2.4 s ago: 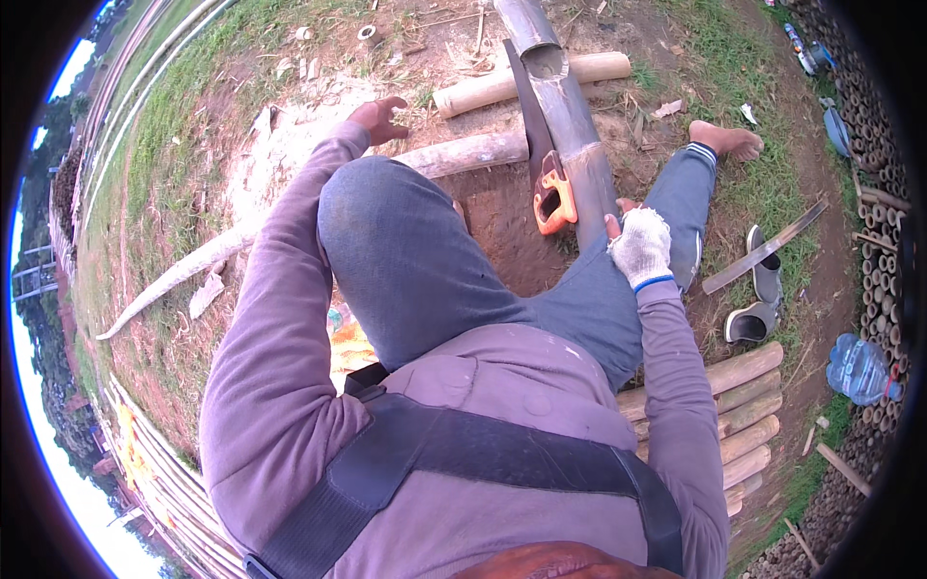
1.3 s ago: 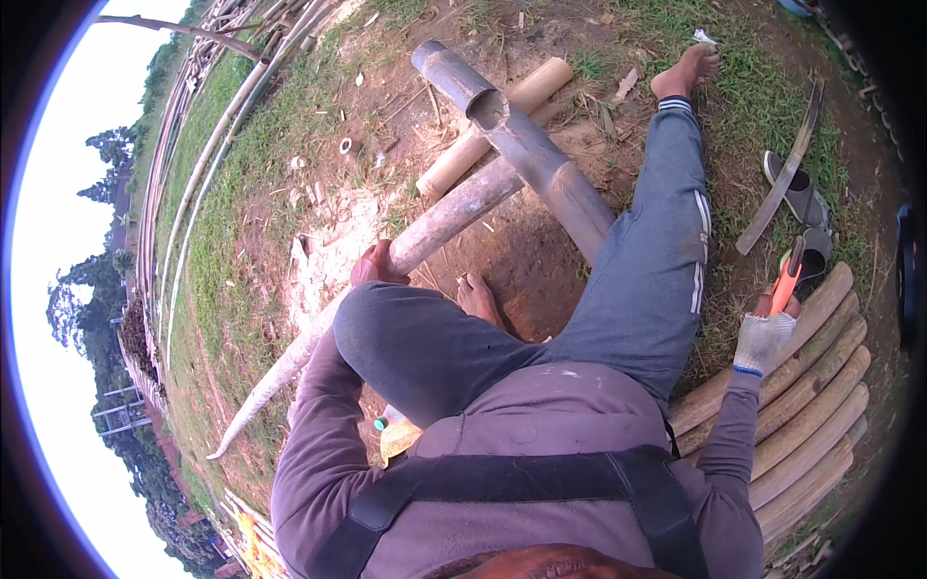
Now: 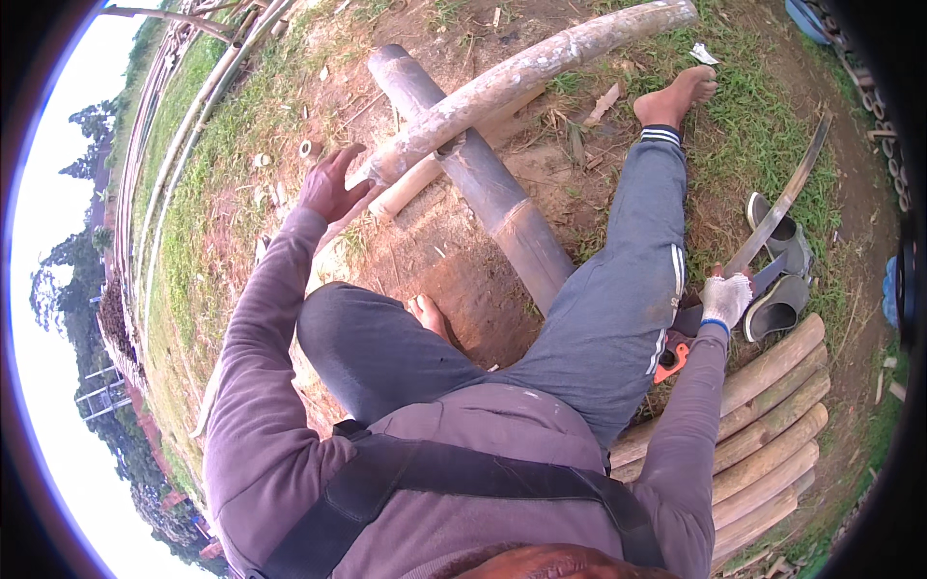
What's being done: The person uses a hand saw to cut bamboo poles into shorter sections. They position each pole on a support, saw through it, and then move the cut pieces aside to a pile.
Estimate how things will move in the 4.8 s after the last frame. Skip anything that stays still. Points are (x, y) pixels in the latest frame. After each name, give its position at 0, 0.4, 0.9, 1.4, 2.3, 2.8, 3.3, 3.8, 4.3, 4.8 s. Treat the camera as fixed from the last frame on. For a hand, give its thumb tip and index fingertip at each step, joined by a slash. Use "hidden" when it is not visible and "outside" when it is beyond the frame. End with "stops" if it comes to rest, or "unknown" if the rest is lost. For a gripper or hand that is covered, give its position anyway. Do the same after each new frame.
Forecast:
hand saw with orange handle: (681, 336) (681, 336) (681, 336) (681, 336) (681, 336) (681, 336) (681, 336) (681, 336) (696, 357) (476, 381)
long mottled bamboo pole: (398, 156) (363, 192) stops
thin split bamboo strip: (786, 198) (812, 212) (723, 146) (525, 106) (512, 78) (523, 71) (493, 85) (447, 109) (516, 71) (518, 64)
left hand: (386, 163)/(381, 124) (364, 261)/(352, 229) (444, 216)/(441, 187) (451, 194)/(443, 157) (400, 152)/(393, 128) (420, 140)/(410, 115) (421, 131)/(410, 111) (419, 134)/(410, 115) (418, 135)/(413, 115) (434, 124)/(429, 106)
right hand: (727, 281)/(747, 286) (748, 269)/(752, 274) (606, 215)/(613, 183) (480, 221)/(490, 202) (677, 331)/(679, 324) (672, 330)/(673, 324) (666, 359)/(676, 365) (673, 359)/(683, 367) (692, 368)/(698, 364) (683, 407)/(701, 345)

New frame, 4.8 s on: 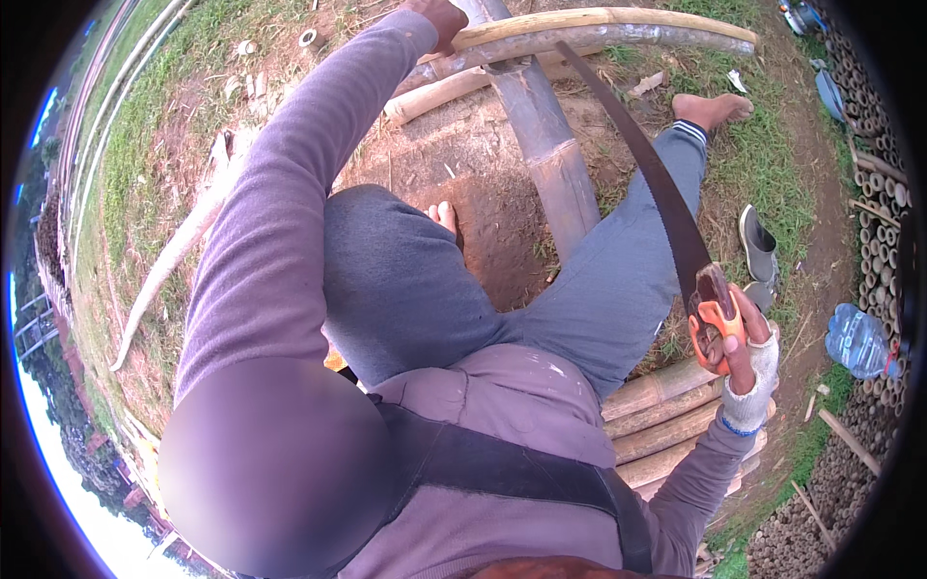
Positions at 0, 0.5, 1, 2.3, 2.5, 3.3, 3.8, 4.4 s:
hand saw with orange handle: (692, 261) (442, 153) (428, 145) (437, 146) (418, 96) (677, 126) (739, 261) (693, 350)
thin split bamboo strip: (601, 16) (441, 58) (446, 63) (437, 63) (438, 61) (598, 39) (602, 21) (784, 195)
left hand: (458, 51)/(456, 34) (436, 51)/(439, 29) (435, 48)/(438, 27) (435, 52)/(439, 31) (439, 48)/(440, 28) outside (431, 68)/(421, 35) (692, 201)/(675, 176)
right hand: (727, 339)/(729, 292) (461, 229)/(463, 168) (426, 226)/(440, 166) (432, 217)/(456, 151) (432, 163)/(439, 116) (732, 218)/(724, 151) (719, 308)/(736, 291) (663, 369)/(681, 362)

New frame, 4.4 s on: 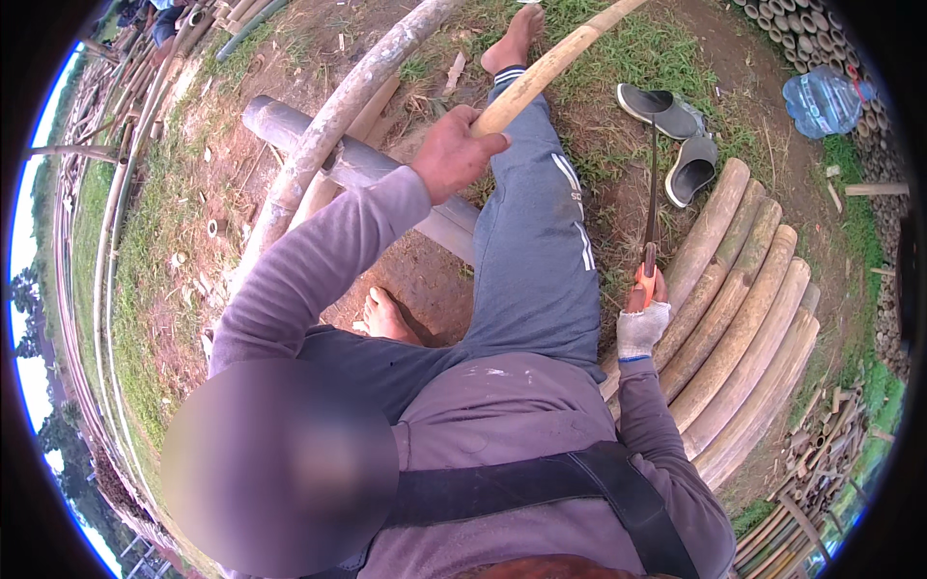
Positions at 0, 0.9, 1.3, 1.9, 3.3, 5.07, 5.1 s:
hand saw with orange handle: (650, 249) (600, 125) (456, 83) (377, 121) (444, 97) (478, 123) (478, 123)
long mottled bamboo pole: (297, 174) (263, 283) (262, 283) (283, 245) (279, 240) (283, 249) (283, 247)
thin split bamboo strip: (562, 54) (634, 125) stops
left hand: (506, 142)/(487, 134) (265, 322)/(230, 294) (260, 321)/(237, 299) (275, 277)/(261, 264) stops
right hand: (641, 286)/(654, 266) (596, 192)/(607, 147) (443, 145)/(453, 102) (395, 209)/(386, 151) (437, 155)/(432, 120) (408, 158)/(437, 125) (426, 154)/(453, 125)

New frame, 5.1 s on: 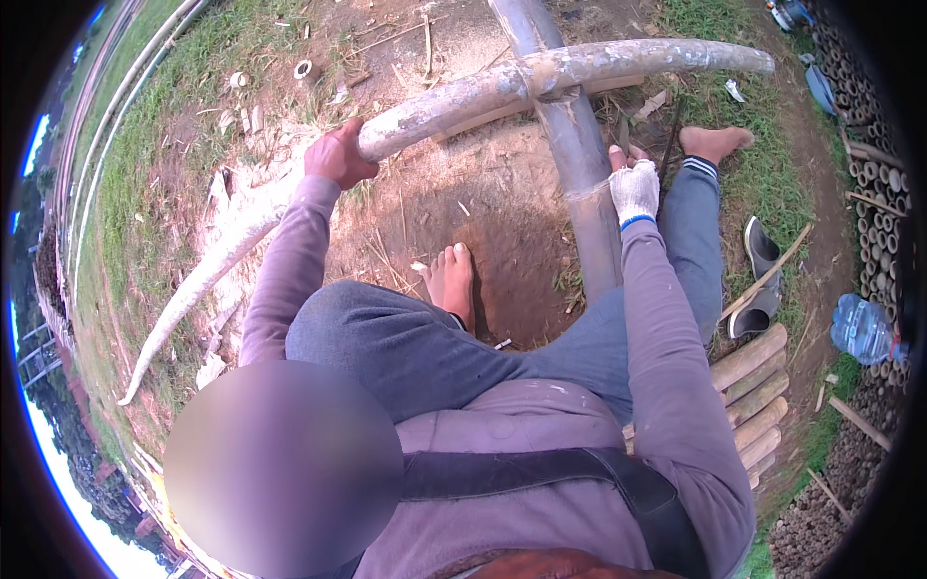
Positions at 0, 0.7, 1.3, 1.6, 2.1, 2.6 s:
hand saw with orange handle: (665, 171) (674, 185) (620, 151) (538, 141) stops
left hand: (372, 166)/(359, 126) (379, 155)/(363, 124) (382, 148)/(366, 121) (378, 155)/(360, 125) stops
right hand: (600, 157)/(631, 149) (666, 224)/(671, 219) (650, 226)/(679, 190) (573, 207)/(587, 191) (552, 215)/(570, 194) (548, 221)/(568, 198)

